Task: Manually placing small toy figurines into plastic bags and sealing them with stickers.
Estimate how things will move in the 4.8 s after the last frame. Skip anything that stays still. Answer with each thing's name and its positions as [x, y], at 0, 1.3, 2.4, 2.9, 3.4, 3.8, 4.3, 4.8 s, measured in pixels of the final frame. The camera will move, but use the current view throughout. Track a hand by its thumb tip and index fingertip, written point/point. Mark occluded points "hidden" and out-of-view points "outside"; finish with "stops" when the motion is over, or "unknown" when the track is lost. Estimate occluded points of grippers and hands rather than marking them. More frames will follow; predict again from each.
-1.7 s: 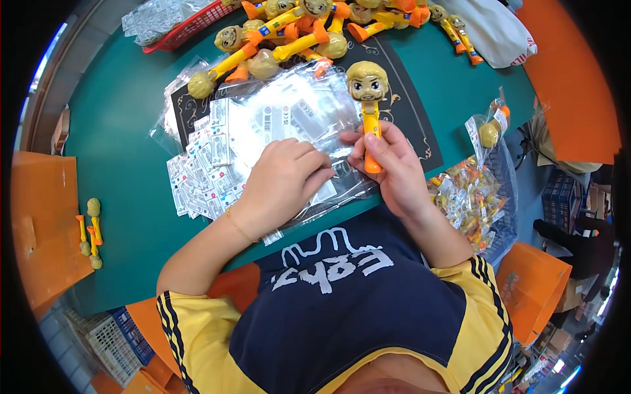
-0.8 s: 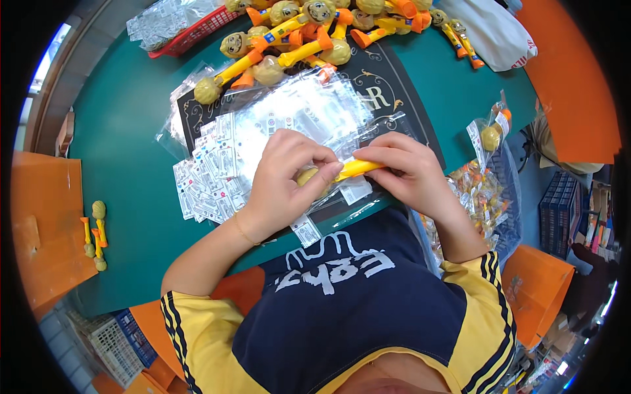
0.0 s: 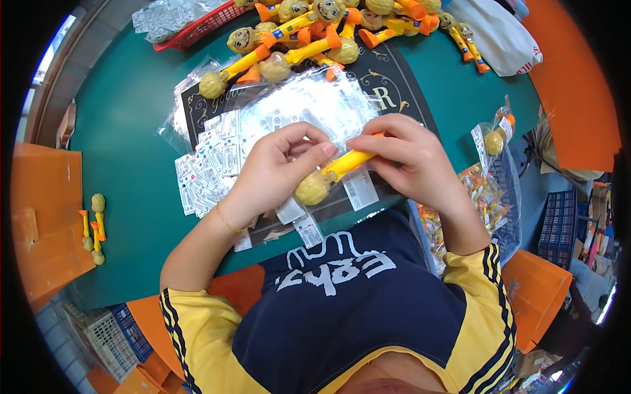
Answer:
yellow toy figurine with gold head and orange base: [337, 169] [267, 157] [319, 158] [320, 167] [308, 187] [311, 184] [315, 193] [309, 194]
clear plastic bag with barcode label: [308, 195] [260, 188] [306, 191] [313, 186] [301, 193] [304, 191] [309, 196] [305, 199]
left hand: [328, 145]/[328, 147] [237, 97]/[275, 89] [303, 119]/[305, 122] [292, 114]/[293, 114] [296, 119]/[297, 119] [293, 113]/[296, 116] [313, 124]/[319, 123] [309, 122]/[313, 120]
right hand: [375, 161]/[356, 144] [315, 146]/[309, 141] [343, 135]/[340, 113] [353, 121]/[360, 124] [336, 152]/[338, 144] [339, 143]/[339, 139] [365, 128]/[353, 130] [350, 170]/[324, 147]

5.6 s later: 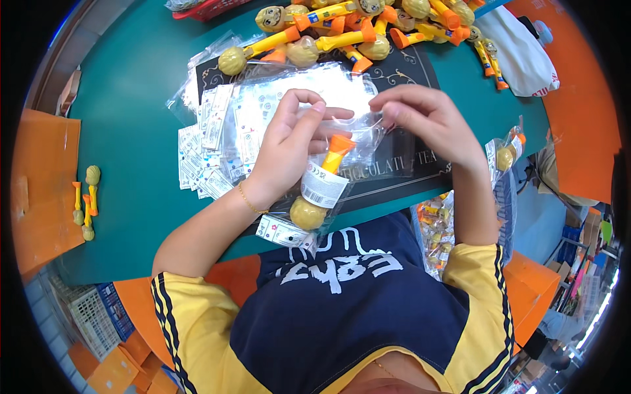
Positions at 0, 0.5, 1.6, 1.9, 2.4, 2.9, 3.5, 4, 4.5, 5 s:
yellow toy figurine with gold head and orange base: [324, 179] [331, 173] [336, 163] [340, 164] [342, 168] [344, 169] [341, 173] [345, 174] [346, 179] [343, 174]
clear plastic bag with barcode label: [321, 183] [328, 179] [335, 169] [340, 171] [342, 174] [344, 179] [340, 182] [344, 184] [344, 186] [340, 182]
left hand: [323, 106]/[323, 105] [317, 100]/[325, 98] [304, 93]/[316, 79] [305, 90]/[315, 77] [305, 95]/[318, 90] [315, 105]/[321, 96] [326, 114]/[325, 109] [328, 116]/[327, 105] [324, 115]/[330, 111] [322, 114]/[323, 110]
right hand: [384, 117]/[374, 112] [372, 136]/[371, 121] [485, 135]/[481, 129] [432, 228]/[431, 227] [417, 238]/[420, 234] [360, 126]/[363, 120] [364, 124]/[362, 120] [370, 117]/[365, 110] [384, 133]/[375, 122] [392, 145]/[385, 144]

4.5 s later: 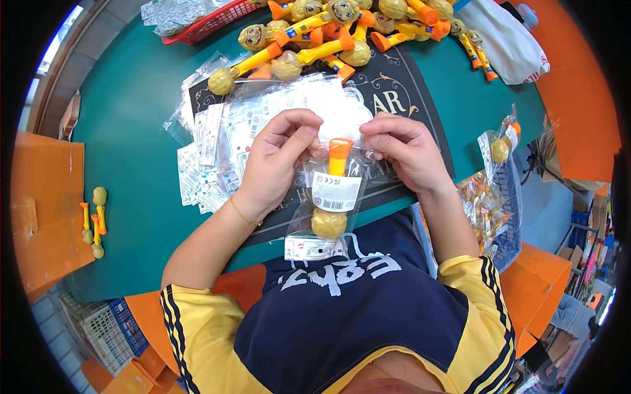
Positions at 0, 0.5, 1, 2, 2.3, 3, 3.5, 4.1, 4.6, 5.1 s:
yellow toy figurine with gold head and orange base: [333, 187] [330, 182] [321, 187] [332, 187] [315, 176] [341, 185] [408, 153] [465, 84] stops
clear plastic bag with barcode label: [331, 194] [327, 190] [319, 193] [331, 194] [314, 181] [339, 195] [402, 160] [467, 84] stops
yellow toy figurine with gold head and orange base: hidden hidden hidden hidden hidden hidden hidden hidden outside [382, 119]
left hand: [309, 127]/[315, 122] [306, 126]/[307, 122] [301, 120]/[296, 111] [329, 136]/[327, 143] [307, 123]/[308, 127] [342, 162]/[340, 148] [337, 160]/[335, 145] [342, 171]/[340, 150] [341, 169]/[333, 146] [345, 182]/[341, 162]
right hand: [370, 139]/[361, 128] [378, 149]/[371, 149] [372, 159]/[362, 161] [373, 169]/[381, 141] [390, 154]/[391, 123] [369, 158]/[365, 129] [436, 107]/[436, 96] [392, 57]/[392, 39] [342, 16]/outside [411, 115]/[386, 107]

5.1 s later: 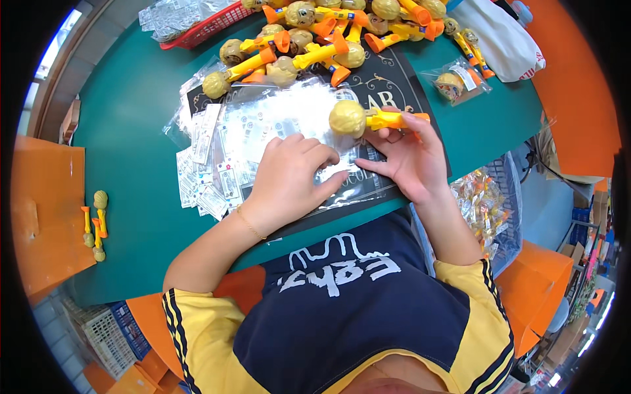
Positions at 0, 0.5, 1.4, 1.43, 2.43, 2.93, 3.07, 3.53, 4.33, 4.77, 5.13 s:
yellow toy figurine with gold head and orange base: [377, 119] [377, 127] [375, 161] [372, 160] [327, 154] [312, 179] [310, 179] [313, 178] [315, 195] [320, 196] [323, 195]
clear plastic bag with barcode label: [340, 187] [338, 182] [330, 190] [330, 190] [295, 197] [294, 199] [294, 201] [300, 201] [309, 205] [315, 204] [316, 202]
left hand: [341, 183]/[337, 162] [341, 169]/[338, 163] [345, 173]/[348, 163] [344, 172]/[347, 161] [319, 127]/[321, 125] [314, 125]/[314, 127] [316, 125]/[317, 128] [313, 122]/[315, 126] [310, 126]/[310, 126] [311, 127]/[315, 127] [313, 126]/[325, 110]
right hand: [405, 114]/[381, 107] [406, 121]/[384, 115] [383, 170]/[378, 152] [382, 169]/[379, 152] [361, 159]/[364, 123] [350, 171]/[357, 152] [349, 170]/[356, 156] [349, 164]/[349, 145] [356, 156]/[357, 139] [371, 128]/[373, 111] [350, 122]/[349, 111]

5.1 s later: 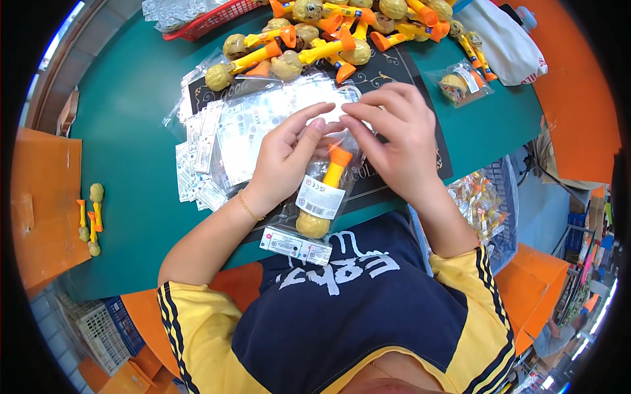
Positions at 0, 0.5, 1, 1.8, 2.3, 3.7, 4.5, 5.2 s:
yellow toy figurine with gold head and orange base: [326, 191] [329, 201] [331, 198] [341, 179] [346, 189] [341, 189] [337, 187] [344, 181]
clear plastic bag with barcode label: [319, 198] [322, 207] [323, 205] [334, 191] [339, 199] [333, 204] [331, 198] [338, 192]
left hand: [319, 122]/[330, 106] [328, 135]/[344, 124] [326, 132]/[340, 112] [303, 111]/[317, 95] [309, 121]/[323, 102] [340, 161]/[340, 149] [323, 124]/[332, 125] [313, 120]/[323, 113]
right hand: [356, 119]/[356, 107] [373, 88]/[371, 81] [352, 116]/[350, 104] [443, 226]/[440, 225] [393, 194]/[395, 189] [357, 168]/[348, 140] [362, 147]/[364, 124] [381, 138]/[378, 136]

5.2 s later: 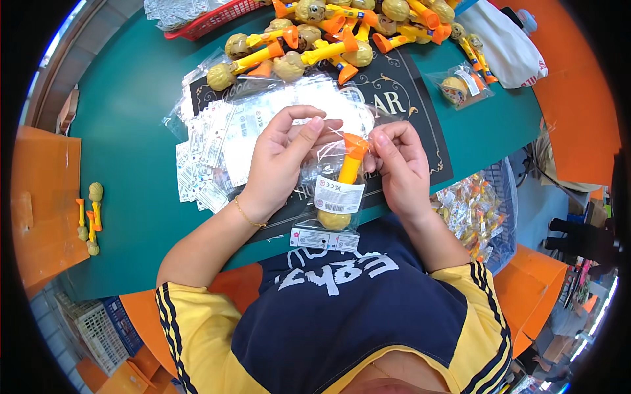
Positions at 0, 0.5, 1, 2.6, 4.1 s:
left hand: [314, 121]/[323, 114] [309, 126]/[316, 130] [315, 127]/[324, 120] [308, 122]/[312, 110] [312, 120]/[321, 141]

